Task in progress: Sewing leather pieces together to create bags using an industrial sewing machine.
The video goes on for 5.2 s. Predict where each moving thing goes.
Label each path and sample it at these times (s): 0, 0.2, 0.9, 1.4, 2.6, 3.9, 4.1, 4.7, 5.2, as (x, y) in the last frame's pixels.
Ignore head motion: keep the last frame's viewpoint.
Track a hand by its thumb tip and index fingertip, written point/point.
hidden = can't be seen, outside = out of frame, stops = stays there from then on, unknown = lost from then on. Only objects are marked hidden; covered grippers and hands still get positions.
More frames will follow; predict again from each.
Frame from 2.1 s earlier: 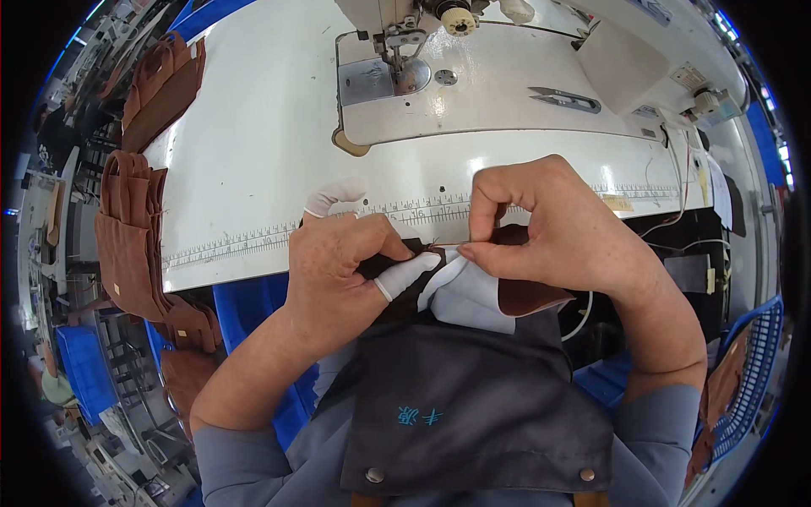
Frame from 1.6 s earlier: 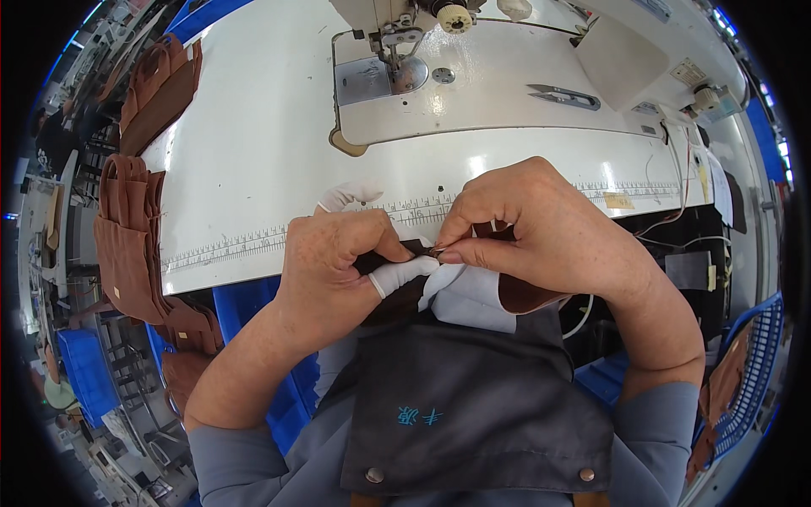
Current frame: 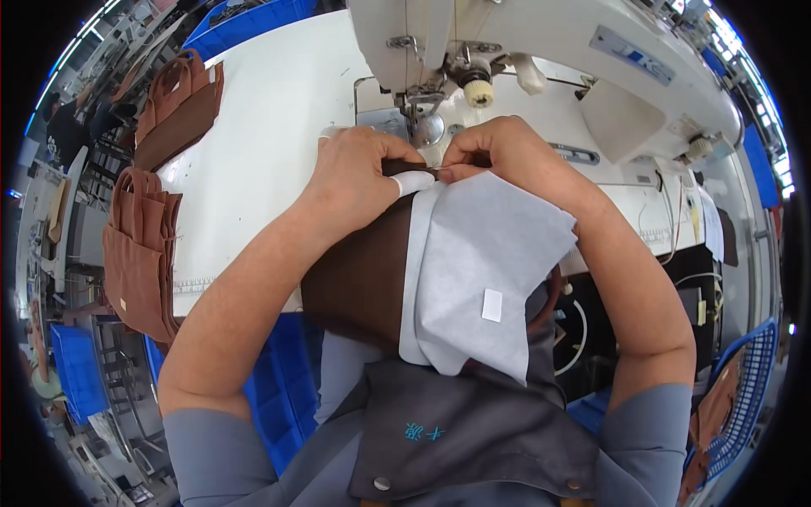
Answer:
brown leather bag panel with handle and white lining: (441, 269) (437, 258) (437, 233) (437, 224) (438, 221) (429, 222) (423, 220) (423, 217) (349, 193)
left hand: (418, 180)/(410, 165) (414, 170)/(406, 155) (388, 202)/(417, 163) (395, 199)/(422, 154) (397, 187)/(426, 148) (397, 177)/(421, 143) (395, 180)/(418, 146) (392, 178)/(419, 143) (357, 131)/(410, 137)
right hand: (448, 178)/(451, 174) (446, 165)/(446, 161) (435, 151)/(445, 143) (436, 142)/(446, 131) (474, 106)/(476, 108) (460, 149)/(448, 137) (464, 153)/(444, 134) (459, 152)/(442, 133) (447, 173)/(433, 144)

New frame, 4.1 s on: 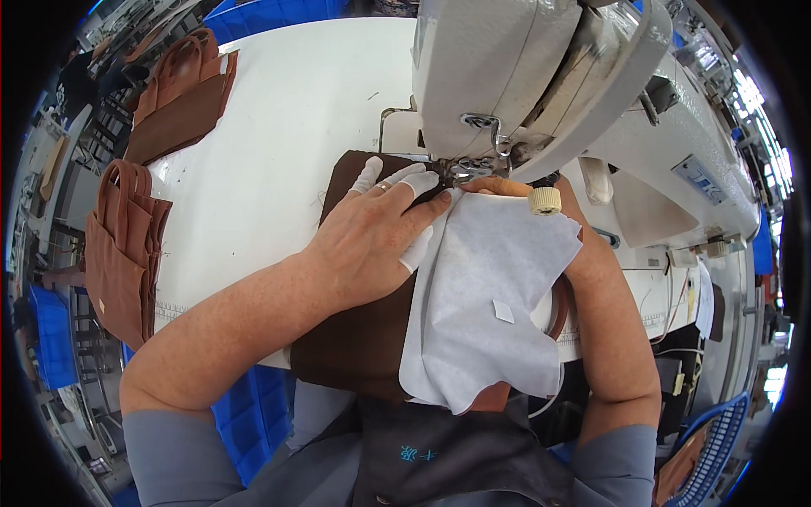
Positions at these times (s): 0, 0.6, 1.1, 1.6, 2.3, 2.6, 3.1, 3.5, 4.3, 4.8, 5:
brown leather bag panel with handle and white lining: (433, 284) (434, 281) (359, 245) (351, 204) (345, 207) stops
left hand: (410, 235)/(441, 202) (407, 232)/(443, 199) (378, 173)/(435, 191) (412, 273)/(423, 208) (428, 272)/(430, 201) (425, 275)/(426, 203) (424, 278)/(424, 205) (426, 277)/(426, 204) (423, 271)/(429, 202) stops
right hand: (489, 219)/(471, 193) (485, 219)/(469, 192) (468, 240)/(459, 204) (461, 248)/(453, 216) (470, 220)/(473, 204) (668, 267)/(670, 239) (768, 221)/(765, 202) (761, 195)/(757, 182) (769, 244)/(768, 220) (468, 235)/(455, 204) (469, 238)/(471, 219)

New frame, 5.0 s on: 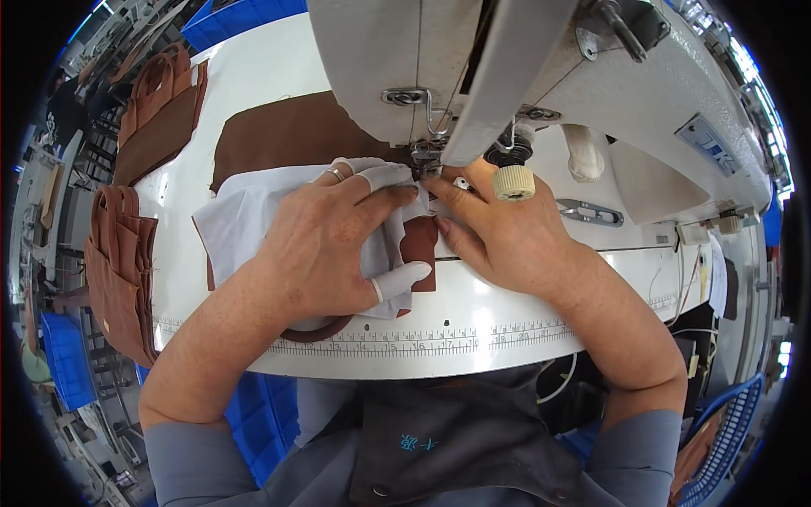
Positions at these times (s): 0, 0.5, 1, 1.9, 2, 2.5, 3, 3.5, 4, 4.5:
left hand: (404, 265)/(403, 192) (405, 257)/(403, 185) (402, 252)/(404, 180) (389, 244)/(406, 181) (384, 241)/(405, 183) (374, 228)/(398, 204) (383, 217)/(383, 149) (384, 213)/(380, 152) (372, 217)/(393, 182) (383, 230)/(410, 201)
right hand: (452, 226)/(453, 205) (451, 219)/(446, 190) (502, 146)/(485, 143) (435, 223)/(433, 193) (431, 217)/(429, 194) (443, 220)/(429, 208) (443, 221)/(436, 206) (445, 220)/(433, 204) (444, 223)/(437, 209) (448, 226)/(444, 213)

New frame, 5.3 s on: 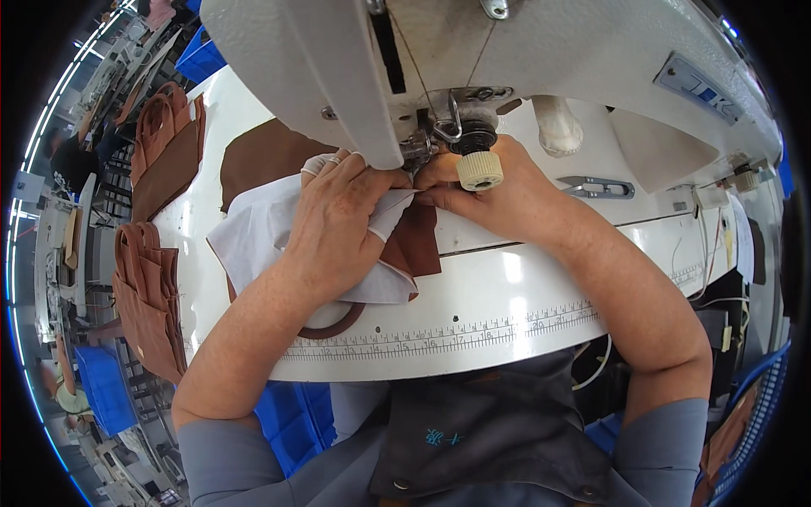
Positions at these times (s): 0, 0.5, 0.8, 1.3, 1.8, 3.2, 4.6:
brown leather bag panel with handle and white lining: (322, 221) (320, 217) (318, 216) (319, 210) (318, 190) (317, 186) (300, 213)
left hand: (364, 214)/(397, 183) (391, 232)/(403, 198) (400, 260)/(410, 202) (400, 248)/(411, 197) (390, 219)/(403, 181) (395, 213)/(403, 173) (363, 206)/(378, 186)
right hand: (425, 201)/(422, 183) (455, 203)/(437, 196) (456, 203)/(433, 197) (456, 202)/(428, 191) (455, 192)/(433, 175) (479, 143)/(476, 147) (462, 154)/(465, 165)

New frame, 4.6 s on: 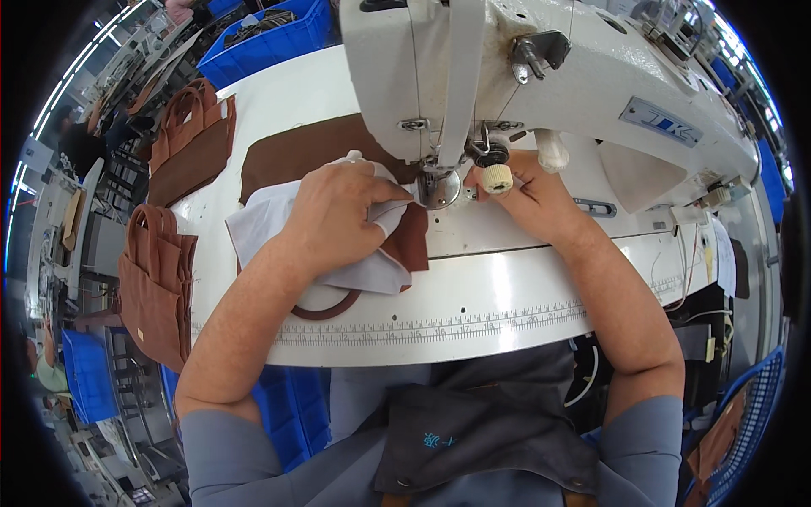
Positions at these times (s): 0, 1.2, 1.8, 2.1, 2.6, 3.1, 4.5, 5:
brown leather bag panel with handle and white lining: (329, 213) (418, 462) (440, 440) (440, 428) (421, 417) (410, 400) (383, 357) (374, 349)
left hand: (385, 212)/(400, 196) (317, 424)/(322, 404) (385, 372)/(340, 364) (355, 361)/(339, 356) (335, 378)/(319, 377) (312, 387)/(297, 350) (438, 374)/(412, 342) (469, 379)/(428, 383)
right hand: (475, 173)/(475, 184) (484, 439)/(505, 418) (461, 435)/(495, 419) (462, 400)/(494, 383) (433, 350)/(460, 329) (367, 386)/(394, 339) (469, 328)/(470, 331) (484, 344)/(485, 350)

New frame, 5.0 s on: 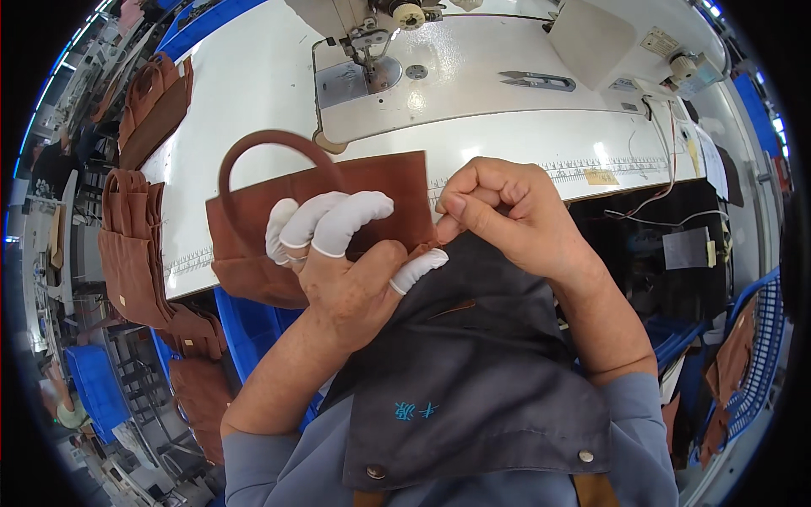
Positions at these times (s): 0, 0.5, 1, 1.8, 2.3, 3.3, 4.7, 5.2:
brown leather bag panel with handle and white lining: (324, 228) (315, 235) (331, 230) (342, 233) (346, 236) (135, 309) hidden hidden
left hand: (438, 257)/(391, 266) (425, 251)/(391, 257) (444, 254)/(387, 250) (435, 260)/(378, 230) (400, 269)/(339, 209) (96, 323)/(84, 299) (436, 210)/(439, 127) (420, 189)/(421, 122)
right hand: (445, 207)/(449, 218) (450, 245)/(461, 243) (460, 225)/(460, 225) (442, 219)/(440, 231) (439, 226)/(444, 225) (154, 270)/(170, 254) (698, 259)/(696, 245) (667, 429)/(671, 428)

